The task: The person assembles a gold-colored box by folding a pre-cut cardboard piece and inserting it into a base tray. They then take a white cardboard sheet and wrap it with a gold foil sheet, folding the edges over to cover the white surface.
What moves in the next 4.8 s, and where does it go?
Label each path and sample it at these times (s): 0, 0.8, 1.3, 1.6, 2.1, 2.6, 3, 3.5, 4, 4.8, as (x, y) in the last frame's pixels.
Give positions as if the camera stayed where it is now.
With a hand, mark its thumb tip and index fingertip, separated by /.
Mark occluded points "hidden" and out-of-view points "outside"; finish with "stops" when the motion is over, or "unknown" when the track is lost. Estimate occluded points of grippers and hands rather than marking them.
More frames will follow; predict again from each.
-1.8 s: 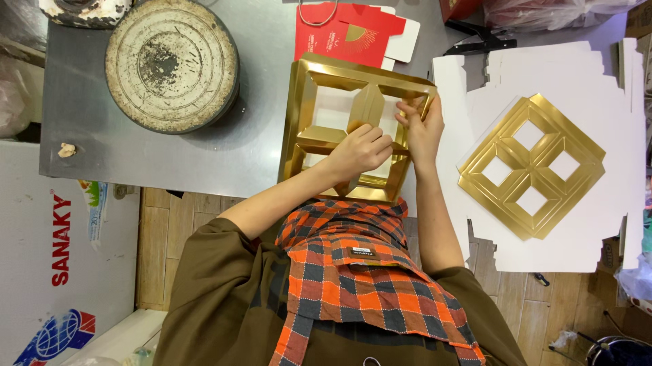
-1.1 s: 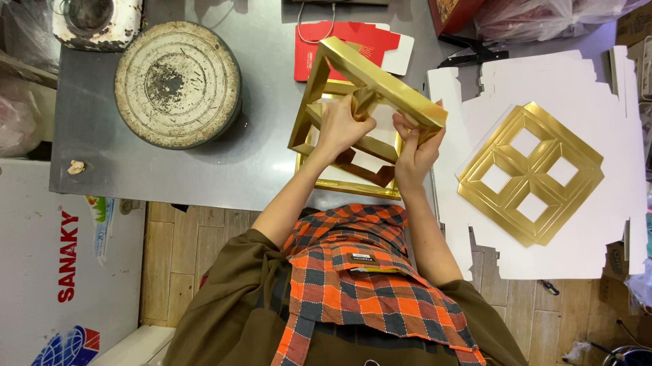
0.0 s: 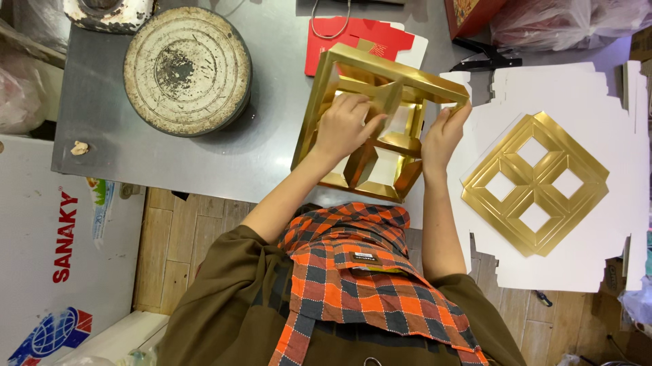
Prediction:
folded gold four-compartment insert: (375, 124) (375, 132) (380, 157) (387, 151) (374, 139) (383, 110) (363, 142) (371, 137) (367, 132) (375, 143)
gold base tray: (365, 140) (365, 140) (365, 140) (365, 140) (365, 140) (365, 140) (365, 140) (365, 140) (364, 129) (383, 145)
left hand: (383, 117)/(370, 99) (329, 86)/(323, 75) (350, 105)/(345, 79) (360, 151)/(364, 136) (354, 127)/(355, 127) (356, 122)/(358, 112) (336, 148)/(321, 101) (341, 132)/(333, 109) (323, 178)/(328, 153) (378, 181)/(376, 138)
right hand: (448, 108)/(459, 90) (432, 96)/(497, 76) (384, 93)/(393, 96) (397, 86)/(404, 88) (399, 138)/(388, 122) (408, 113)/(414, 107) (377, 150)/(384, 143) (390, 148)/(401, 129) (400, 194)/(408, 152) (416, 184)/(435, 166)

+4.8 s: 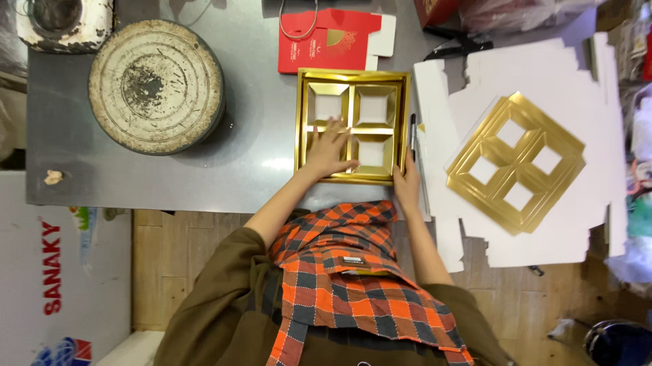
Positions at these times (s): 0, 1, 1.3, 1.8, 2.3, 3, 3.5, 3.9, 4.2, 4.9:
folded gold four-compartment insert: (351, 128) (48, 202) (28, 188) (39, 186) stops
gold base tray: (352, 126) (44, 200) (28, 187) (37, 187) stops
flat gold four-window cutout: (515, 163) (515, 163) (515, 163) (515, 163) (515, 163) (515, 163) (468, 193) (513, 184) (548, 185) (548, 198)
white and gold cardboard box blank: (522, 155) (522, 155) (522, 155) (522, 155) (522, 155) (522, 155) (522, 155) (522, 155) (484, 197) (489, 203)
small crumpled beige scrap: (53, 177) hidden hidden outside outside hidden hidden hidden hidden hidden
left hand: (358, 165)/(352, 123) (38, 209)/(42, 209) (21, 198)/(19, 197) (7, 181)/outside outside (251, 211)/(254, 201) (379, 225)/(388, 219) (395, 219)/(408, 219) (381, 225)/(418, 217) (397, 214)/(431, 208)
right hand: (396, 165)/(413, 145) (112, 255)/(78, 230) (140, 239)/(130, 215) (132, 242)/(129, 220) (139, 244)/(139, 222) (344, 202)/(358, 194) (415, 221)/(438, 212) (488, 221)/(491, 215) (537, 238)/(539, 230) (531, 242)/(536, 237)

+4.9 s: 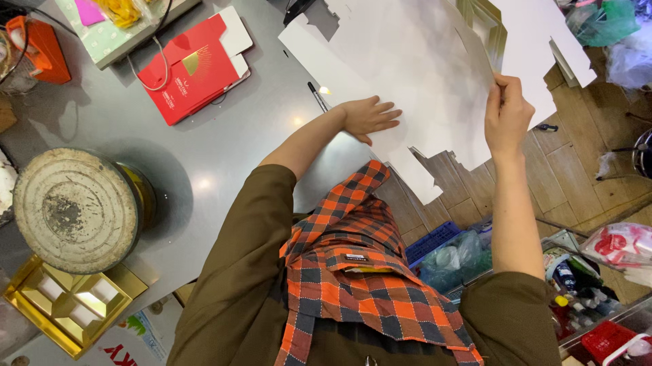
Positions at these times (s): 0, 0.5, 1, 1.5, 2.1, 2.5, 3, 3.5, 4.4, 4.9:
flat gold four-window cutout: (479, 30) (479, 33) (562, 23) (371, 100) stops
white and gold cardboard box blank: (418, 76) (421, 79) (365, 98) (106, 197) (145, 197) (163, 205) (175, 188) (144, 175) (135, 174) (134, 171)
left hand: (370, 146)/(397, 119) (385, 137)/(402, 131) (307, 145)/(318, 140) (65, 255)/(54, 249) (193, 266)/(191, 265) (221, 264)/(224, 239) (233, 253)/(243, 237) (203, 223)/(196, 217) (171, 240)/(156, 227) (178, 244)/(160, 220)
right hand: (495, 87)/(496, 78) (493, 91)/(496, 85) (588, 84)/(590, 66) (360, 122)/(357, 99) (196, 253)/(165, 224) (196, 254)/(179, 222) (142, 116)/(158, 109) (161, 169)/(117, 138) (178, 216)/(169, 202) (193, 221)/(194, 213)

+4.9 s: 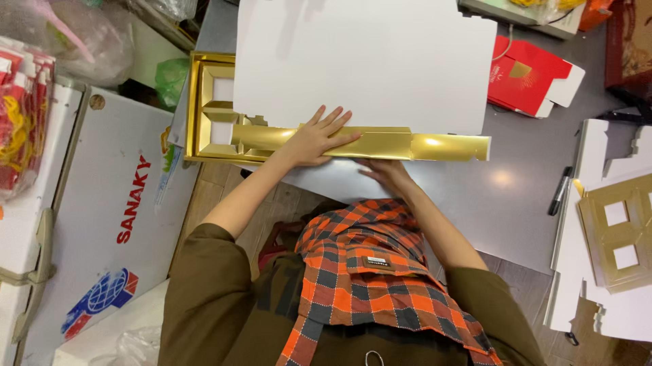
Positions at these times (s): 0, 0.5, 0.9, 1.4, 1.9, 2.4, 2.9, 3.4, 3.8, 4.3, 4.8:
white and gold cardboard box blank: (362, 73) (382, 77) (399, 77) (394, 74) (397, 70) (399, 61) (394, 59) (397, 58) (400, 60) (412, 39) (441, 7)
left hand: (332, 158)/(359, 134) (344, 162)/(372, 140) (364, 152)/(380, 136) (365, 160)/(377, 134) (357, 147)/(355, 129) (368, 118)/(373, 109) (365, 116)/(371, 108) (370, 114)/(379, 107) (371, 141)/(385, 109) (387, 70)/(402, 57) (396, 26)/(425, 6)
right hand: (370, 158)/(365, 149) (404, 143)/(387, 141) (409, 189)/(407, 183) (400, 154)/(394, 136) (405, 153)/(416, 141) (425, 126)/(437, 108) (429, 108)/(438, 92) (407, 124)/(397, 112) (405, 131)/(394, 119) (509, 88)/(552, 82) (514, 81)/(543, 57)

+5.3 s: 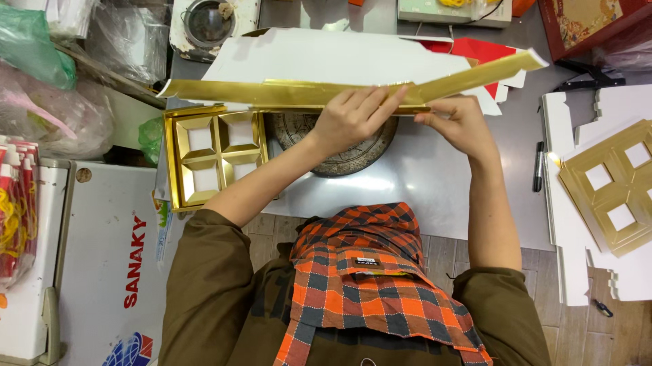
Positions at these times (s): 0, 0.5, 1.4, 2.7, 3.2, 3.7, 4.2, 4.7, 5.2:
white and gold cardboard box blank: (351, 71) (354, 74) (348, 85) (348, 97) (349, 100) (351, 98) (348, 87) (348, 83) (348, 77)
left hand: (381, 104)/(402, 84) (386, 123)/(394, 106) (323, 130)/(329, 127) (335, 173)/(332, 166) (327, 169)/(340, 150) (331, 171)/(337, 157) (328, 155)/(330, 146) (337, 144)/(328, 134) (335, 139)/(327, 123)
right hand: (417, 119)/(417, 106) (413, 135)/(434, 120) (411, 134)/(411, 119) (374, 166)/(377, 154) (373, 171)/(371, 154) (372, 170)/(371, 156) (372, 155)/(379, 143) (378, 134)/(382, 128) (379, 137)/(379, 122)

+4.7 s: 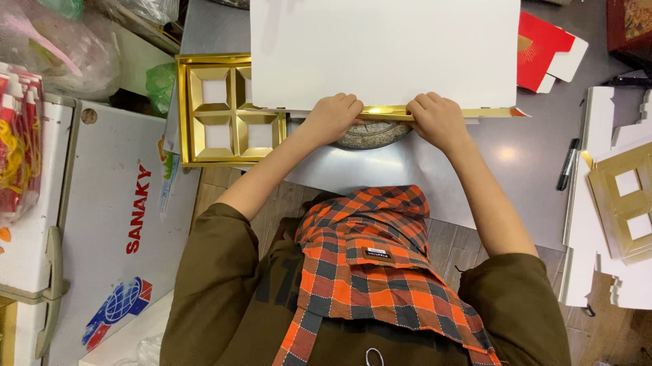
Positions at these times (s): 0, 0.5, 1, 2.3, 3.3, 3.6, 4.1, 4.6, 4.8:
white and gold cardboard box blank: (383, 56) (385, 49) (383, 52) (368, 45) (370, 51) (377, 47) (365, 51) (385, 68) (415, 78)
left hand: (361, 123)/(354, 111) (360, 118)/(353, 98) (357, 128)/(359, 98) (350, 108)/(351, 65) (387, 106)/(379, 67) (384, 95)/(385, 77) (359, 119)/(352, 100) (365, 134)/(356, 117) (323, 70)/(313, 55)
right hand: (406, 118)/(412, 111) (407, 121)/(409, 103) (401, 130)/(405, 107) (375, 93)/(387, 55) (401, 73)/(409, 41) (400, 66)/(411, 37) (397, 109)/(400, 83) (428, 125)/(424, 125) (466, 137)/(455, 137)

